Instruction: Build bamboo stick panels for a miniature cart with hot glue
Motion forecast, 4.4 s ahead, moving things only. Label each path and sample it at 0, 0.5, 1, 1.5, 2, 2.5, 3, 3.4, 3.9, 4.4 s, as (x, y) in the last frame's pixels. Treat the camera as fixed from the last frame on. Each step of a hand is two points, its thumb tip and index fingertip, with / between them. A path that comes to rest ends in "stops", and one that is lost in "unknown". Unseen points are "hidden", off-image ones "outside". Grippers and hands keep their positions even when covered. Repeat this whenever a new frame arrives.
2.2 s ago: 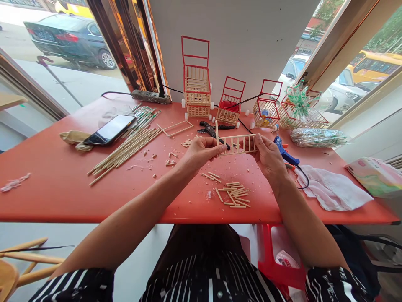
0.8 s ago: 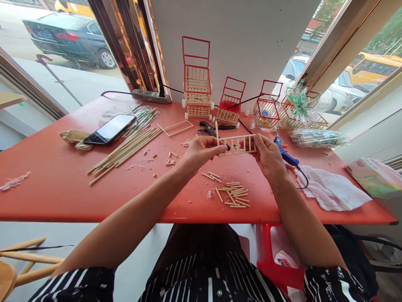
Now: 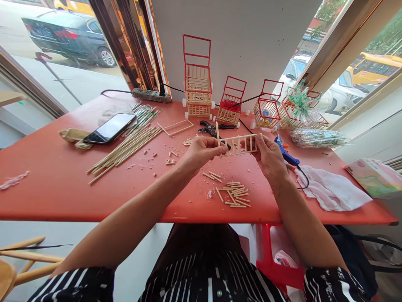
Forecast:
left hand: (234, 148)/(224, 152) (232, 141)/(224, 147) (233, 149)/(224, 151) (229, 148)/(222, 149) (231, 151)/(224, 150) (231, 151)/(226, 152) (232, 151)/(225, 154) (233, 150)/(226, 153) (230, 146)/(224, 147) (229, 139)/(221, 145)
right hand: (256, 129)/(248, 141) (259, 129)/(251, 141) (263, 126)/(252, 139) (254, 134)/(247, 140) (248, 137)/(244, 143) (246, 138)/(243, 143) (247, 138)/(243, 143) (247, 138)/(243, 143) (251, 135)/(247, 140) (252, 135)/(247, 139)

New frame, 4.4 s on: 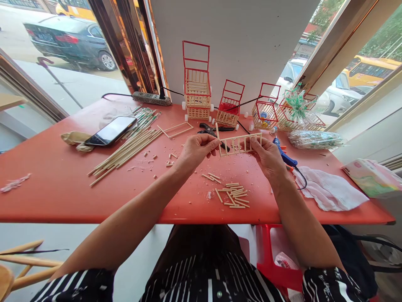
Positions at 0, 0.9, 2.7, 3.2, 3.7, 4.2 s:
ladder-shaped bamboo panel: (240, 144) (238, 146) (234, 139) (228, 139) stops
blue hot glue gun: (283, 154) (283, 154) (300, 134) (253, 141) (249, 143) (249, 143)
left hand: (228, 141)/(220, 147) (227, 141)/(218, 143) (222, 134)/(213, 139) stops
right hand: (250, 137)/(245, 141) (247, 138)/(244, 146) (294, 136)/(296, 141) (248, 150)/(244, 153) (245, 152)/(242, 156) (244, 152)/(243, 156)

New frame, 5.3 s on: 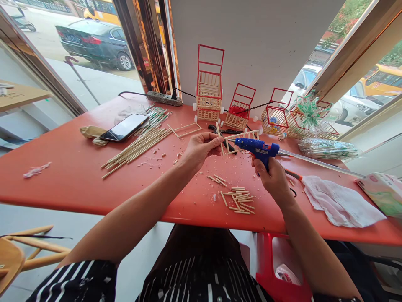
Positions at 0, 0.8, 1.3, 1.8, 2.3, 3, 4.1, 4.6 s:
ladder-shaped bamboo panel: (239, 142) (236, 134) (235, 134) (236, 133) (236, 134) (236, 134) (237, 134) (249, 153)
blue hot glue gun: (259, 148) (256, 152) (255, 152) (255, 152) (256, 153) (266, 148) (280, 143) (298, 140)
left hand: (228, 136)/(221, 141) (224, 130)/(217, 134) (223, 130)/(216, 134) (225, 129)/(216, 134) (224, 128)/(216, 134) (225, 128)/(216, 134) (226, 129)/(216, 134) (237, 149)/(227, 147)
right hand: (253, 158)/(253, 164) (252, 162)/(253, 167) (252, 162)/(253, 167) (251, 162)/(254, 168) (251, 160)/(256, 168) (258, 157)/(258, 163) (271, 153)/(266, 158) (292, 150)/(283, 155)

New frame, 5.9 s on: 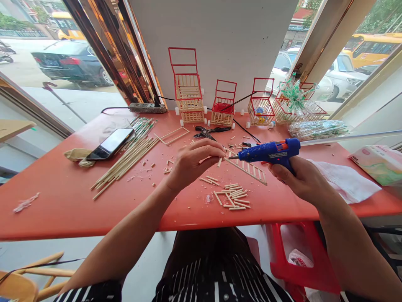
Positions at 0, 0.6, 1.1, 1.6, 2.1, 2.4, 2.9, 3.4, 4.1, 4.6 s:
blue hot glue gun: (273, 153) (275, 153) (274, 153) (275, 148) (271, 149) (270, 149) (274, 149) (286, 158) (284, 161) (287, 161)
right hand: (268, 164)/(282, 175) (269, 165)/(284, 176) (268, 165)/(283, 176) (269, 159)/(278, 169) (265, 159)/(278, 169) (266, 159)/(276, 169) (271, 160)/(278, 169) (280, 170)/(288, 182) (277, 173)/(291, 183) (280, 173)/(297, 185)

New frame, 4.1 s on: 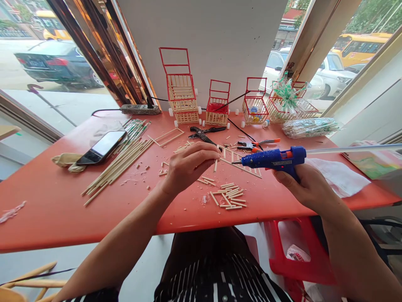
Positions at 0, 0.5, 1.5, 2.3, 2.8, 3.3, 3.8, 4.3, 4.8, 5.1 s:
ladder-shaped bamboo panel: (240, 162) (239, 161) (238, 159) (240, 158) (241, 162) (242, 165) (242, 164) (241, 159) (235, 146) (233, 142)
blue hot glue gun: (278, 159) (281, 159) (291, 161) (302, 154) (284, 153) (272, 157) (272, 158) (276, 155) (297, 140) (309, 133)
left hand: (218, 158)/(221, 159) (217, 158)/(220, 159) (215, 156)/(220, 158) (215, 156)/(220, 157) (217, 159)/(223, 161) (218, 160)/(224, 162) (218, 160)/(223, 161) (217, 157)/(222, 159) (212, 147)/(212, 151) (209, 145)/(208, 147)
right hand: (271, 170)/(285, 180) (274, 170)/(291, 182) (282, 171)/(302, 186) (292, 163)/(289, 173) (278, 165)/(278, 174) (268, 168)/(277, 178) (269, 168)/(289, 181) (268, 166)/(276, 176) (289, 152)/(277, 155) (300, 149)/(303, 134)

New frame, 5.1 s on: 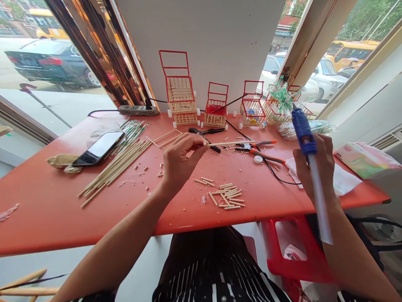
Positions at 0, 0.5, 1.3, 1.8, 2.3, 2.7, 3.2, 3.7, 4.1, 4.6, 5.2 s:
ladder-shaped bamboo panel: (231, 143) (228, 137) (221, 136) (224, 149) stops
blue hot glue gun: (303, 134) (275, 147) stops
left hand: (208, 146)/(207, 148) (206, 141)/(201, 143) (205, 139)/(199, 141) (210, 147)/(204, 149) (213, 150)/(207, 148) (217, 154)/(207, 155) (216, 153)/(204, 158) (214, 149)/(204, 150) (212, 147)/(203, 150) (213, 152)/(203, 154) (213, 147)/(205, 152)
right hand: (295, 150)/(298, 136) (275, 153)/(274, 143) (251, 125)/(249, 124) (242, 138)/(239, 143) (237, 142)/(240, 146) stops

